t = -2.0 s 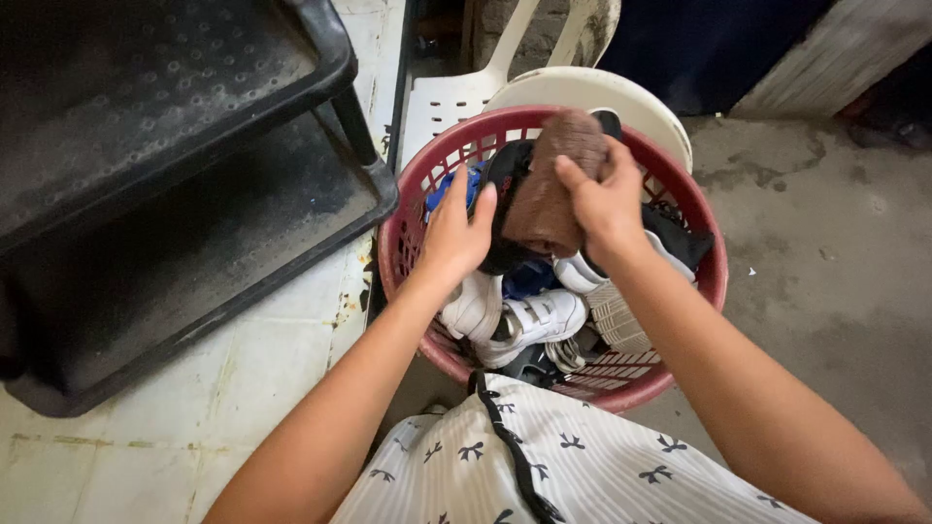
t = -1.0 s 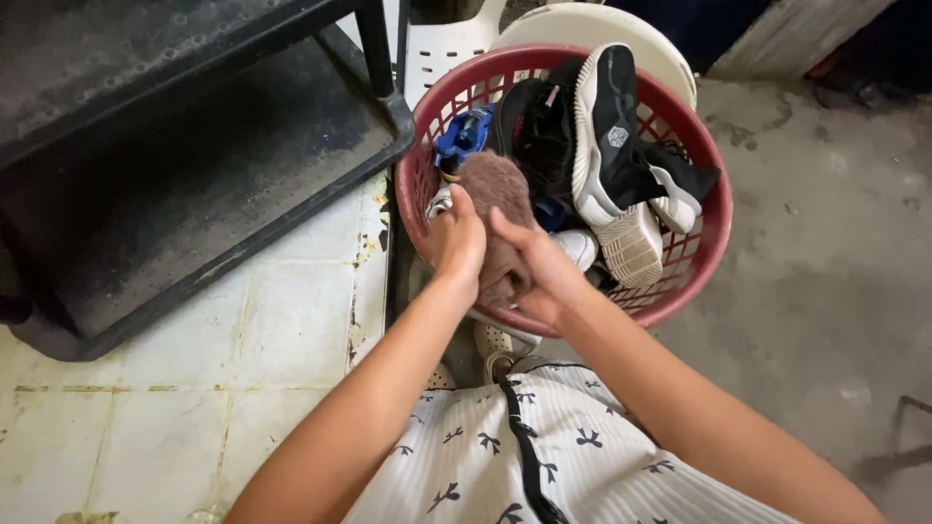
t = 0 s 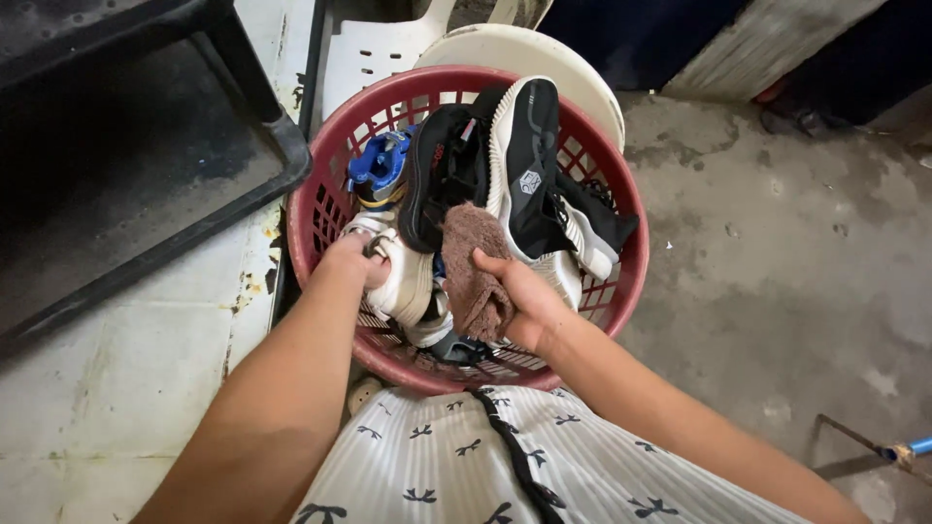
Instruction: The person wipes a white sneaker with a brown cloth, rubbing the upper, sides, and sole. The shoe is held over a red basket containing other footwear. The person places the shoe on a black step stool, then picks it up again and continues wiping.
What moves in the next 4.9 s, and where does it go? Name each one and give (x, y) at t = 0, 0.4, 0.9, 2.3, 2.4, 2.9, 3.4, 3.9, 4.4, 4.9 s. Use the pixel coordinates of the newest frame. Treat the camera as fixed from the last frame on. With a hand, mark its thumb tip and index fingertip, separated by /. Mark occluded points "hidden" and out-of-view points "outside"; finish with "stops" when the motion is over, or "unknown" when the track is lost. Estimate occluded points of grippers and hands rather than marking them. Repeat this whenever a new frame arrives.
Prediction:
brown cloth: (473, 272) (493, 252) (506, 240) (250, 208) (231, 190) (392, 192) (508, 132) (436, 72) (323, 116) (315, 298)
off-white sneaker with strap: (400, 277) (387, 227) (365, 192) hidden hidden (413, 306) (643, 247) (510, 252) (247, 334) (117, 314)
left hand: (369, 233)/(375, 235) (389, 238)/(390, 231) (362, 225)/(365, 205) (156, 205)/(297, 169) (159, 204)/(300, 157) (366, 226)/(428, 189) (411, 174)/(446, 154) (370, 188)/(398, 163) (292, 218)/(305, 178) (255, 225)/(283, 186)
right hand: (476, 252)/(454, 259) (497, 236)/(476, 237) (509, 225)/(491, 222) (341, 274)/(248, 198) (315, 246)/(216, 174) (433, 228)/(379, 183) (537, 204)/(516, 125) (466, 131)/(438, 38) (379, 198)/(313, 106) (378, 350)/(311, 283)

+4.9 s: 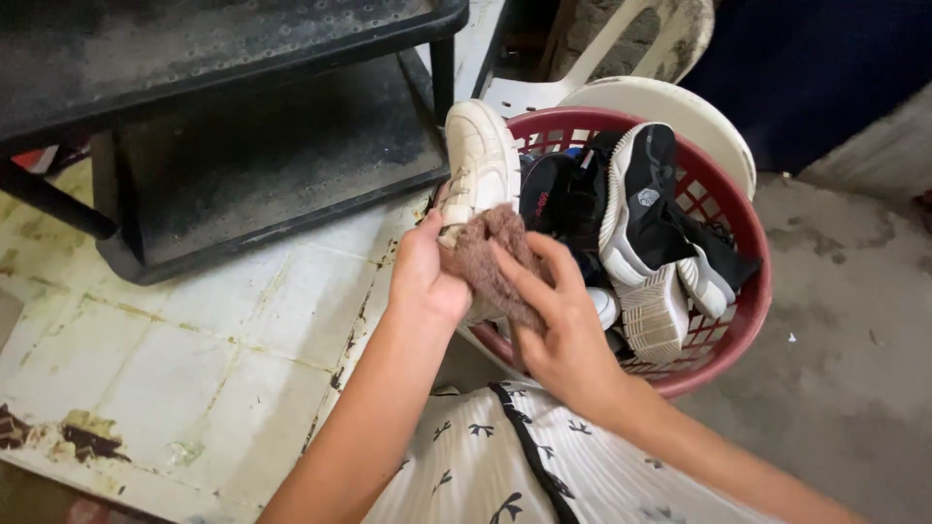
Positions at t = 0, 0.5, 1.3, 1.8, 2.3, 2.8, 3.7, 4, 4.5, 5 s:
brown cloth: (492, 262) (523, 117) (555, 195) (585, 92) (564, 203) (556, 191) (575, 104) (566, 91) (612, 76) (553, 115)
off-white sneaker with strap: (479, 189) (495, 209) (502, 174) (531, 176) (481, 134) (500, 174) (534, 195) (529, 197) (517, 187) (478, 180)
left hand: (438, 208)/(465, 182) (469, 203)/(483, 187) (470, 173)/(493, 160) (499, 179)/(519, 165) (452, 156)/(475, 137) (467, 182)/(489, 162) (517, 195)/(531, 182) (544, 203)/(548, 189) (462, 179)/(497, 177) (514, 179)/(517, 231)
right hand: (527, 319)/(496, 247) (546, 170)/(528, 106) (566, 230)/(560, 172) (582, 123)/(586, 83) (584, 249)/(568, 188) (582, 240)/(566, 185) (609, 161)/(585, 95) (611, 131)/(571, 94) (645, 123)/(618, 59) (615, 149)/(564, 103)

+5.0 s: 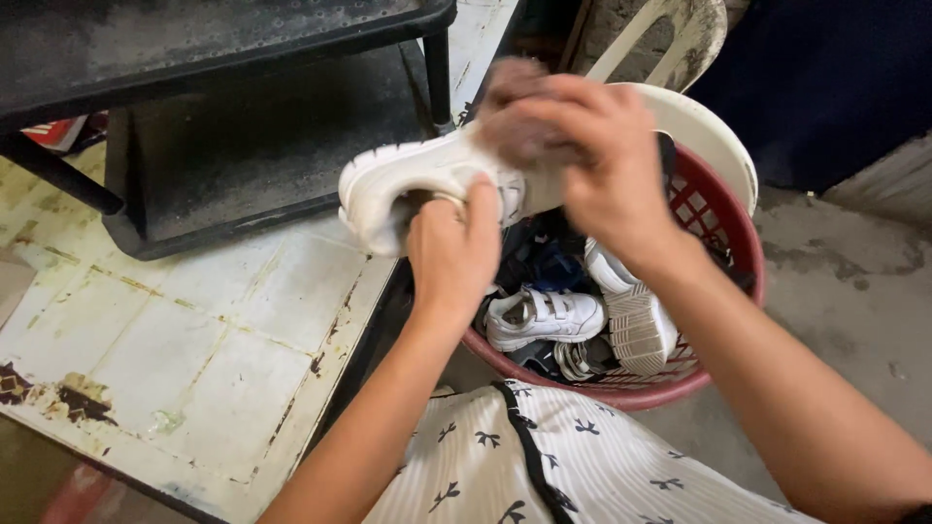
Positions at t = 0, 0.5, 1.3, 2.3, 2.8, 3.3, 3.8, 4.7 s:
brown cloth: (520, 116) (547, 130) (534, 149) (442, 180) (508, 164) (550, 184) (431, 182) (472, 169)
off-white sneaker with strap: (449, 178) (478, 196) (444, 192) (391, 201) (445, 195) (444, 192) (429, 234) (469, 228)
left hand: (481, 177)/(488, 229) (462, 173)/(469, 237) (486, 209)/(477, 226) (512, 228)/(493, 248) (527, 239)/(506, 247) (508, 231)/(486, 238) (530, 268)/(499, 254) (532, 274)/(496, 282)
right hand: (582, 152)/(529, 105) (599, 164)/(553, 127) (594, 189)/(537, 141) (511, 206)/(441, 170) (568, 205)/(520, 152) (601, 224)/(550, 177) (500, 216)/(428, 183) (516, 212)/(465, 169)

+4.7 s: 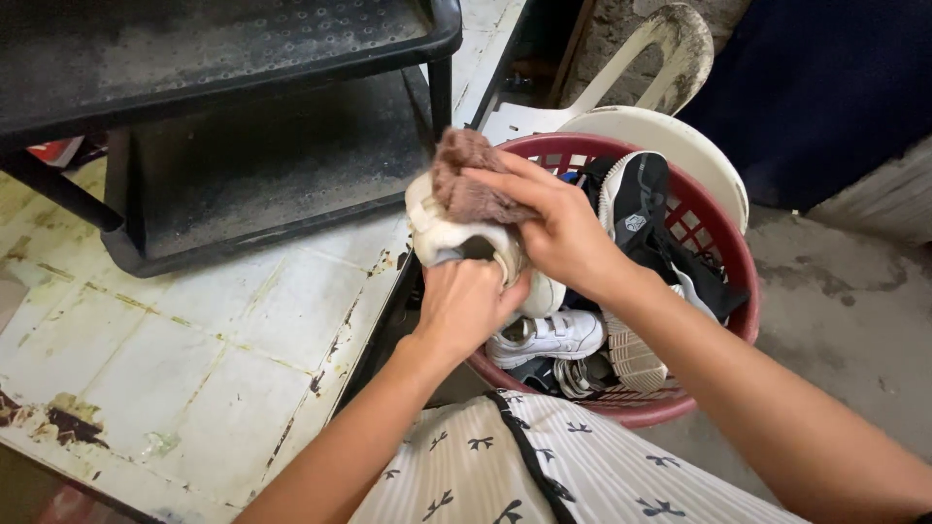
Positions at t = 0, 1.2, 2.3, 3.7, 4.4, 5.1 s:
brown cloth: (470, 178) (525, 183) (540, 123) (503, 176) (555, 58) (515, 81)
off-white sneaker with strap: (466, 236) (455, 211) (467, 191) (484, 201) (525, 189) (493, 195)
left hand: (528, 280)/(493, 289) (504, 227)/(482, 258) (492, 174)/(505, 219) (432, 164)/(477, 172) (506, 185)/(532, 194) (466, 183)/(486, 170)
right hand: (513, 219)/(464, 177) (572, 229)/(527, 189) (573, 165)/(541, 119) (565, 234)/(509, 181) (600, 112)/(568, 53) (557, 137)/(523, 66)

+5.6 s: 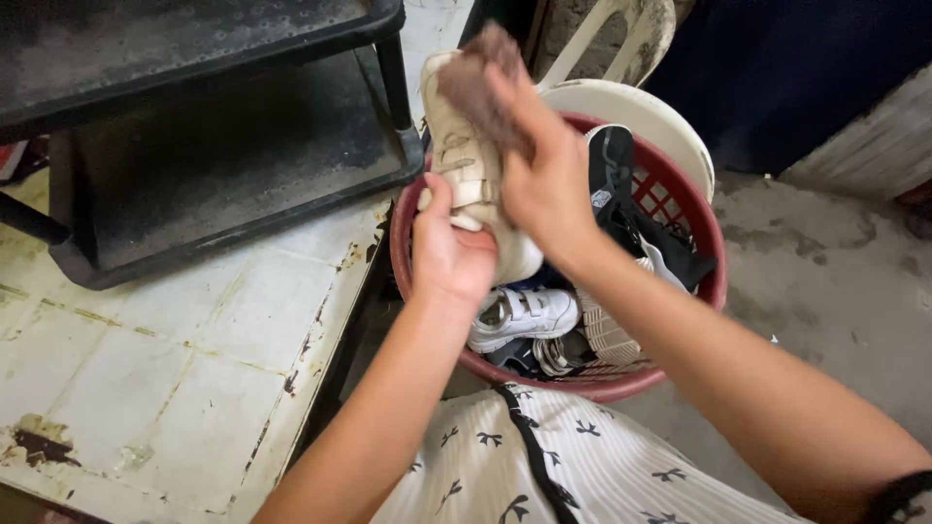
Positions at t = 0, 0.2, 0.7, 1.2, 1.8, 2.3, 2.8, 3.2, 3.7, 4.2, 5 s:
brown cloth: (481, 87) (467, 121) (478, 141) (549, 258) (565, 173) (493, 137) (475, 127) (531, 103) (512, 141) (474, 208) (515, 119)
off-white sneaker with strap: (470, 172) (447, 150) (449, 119) (472, 133) (458, 163) (423, 135) (433, 144) (483, 166) (467, 190) (476, 139) (465, 210)
left hand: (431, 173)/(458, 153) (415, 164)/(439, 143) (419, 158)/(451, 134) (411, 143)/(445, 114) (462, 173)/(477, 160) (430, 133)/(464, 118) (453, 143)/(467, 121) (445, 143)/(478, 130) (458, 172)/(473, 149) (450, 169)/(478, 152) (433, 213)/(449, 207)
right hand: (517, 152)/(490, 68) (511, 189)/(473, 114) (527, 210)/(490, 134) (574, 292)/(551, 259) (569, 185)/(575, 142) (538, 214)/(493, 156) (518, 206)/(477, 152) (572, 181)/(550, 97) (567, 177)/(519, 148) (496, 252)/(443, 277) (559, 157)/(516, 152)

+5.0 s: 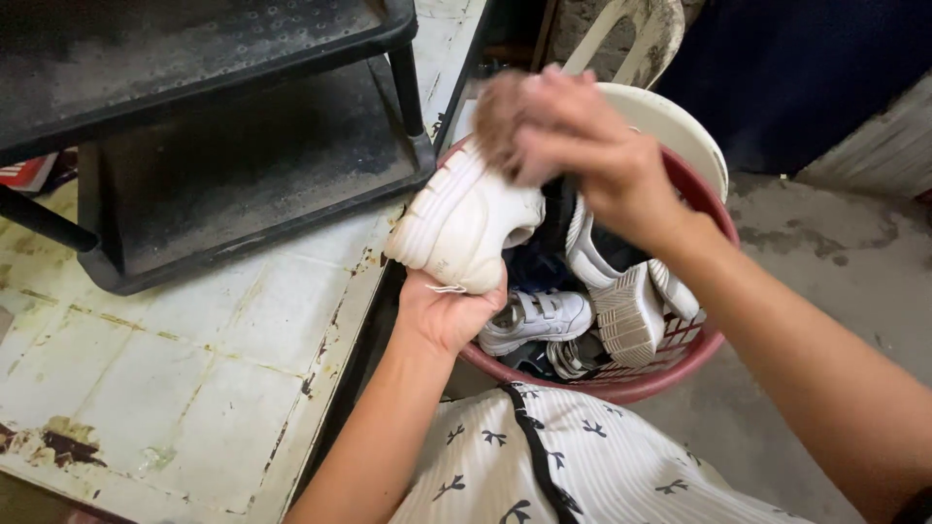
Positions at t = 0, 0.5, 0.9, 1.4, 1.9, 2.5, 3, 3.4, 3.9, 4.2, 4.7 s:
brown cloth: (513, 124) (483, 157) (574, 119) (583, 151) (513, 129) (544, 118) (541, 135) (612, 115) (634, 105) (655, 82) (530, 109)
off-white sneaker with strap: (469, 215) (465, 221) (461, 192) (472, 218) (488, 167) (512, 180) (512, 195) (518, 178) (530, 169) (543, 164) (486, 167)
left hand: (437, 219)/(453, 213) (446, 220)/(449, 216) (424, 201)/(457, 186) (460, 189)/(478, 193) (514, 238)/(506, 227) (513, 252)/(516, 244) (505, 263)/(510, 259) (478, 265)/(503, 240) (519, 183)/(526, 185) (508, 147)/(524, 149) (528, 150)/(531, 144)
right hand: (558, 159)/(514, 155) (547, 169)/(493, 178) (609, 157)/(575, 105) (597, 149)/(597, 101) (540, 159)/(518, 95) (577, 120)/(538, 105) (551, 154)/(527, 133) (597, 139)/(615, 87) (612, 134)/(638, 90) (644, 112)/(671, 49) (567, 133)/(521, 89)

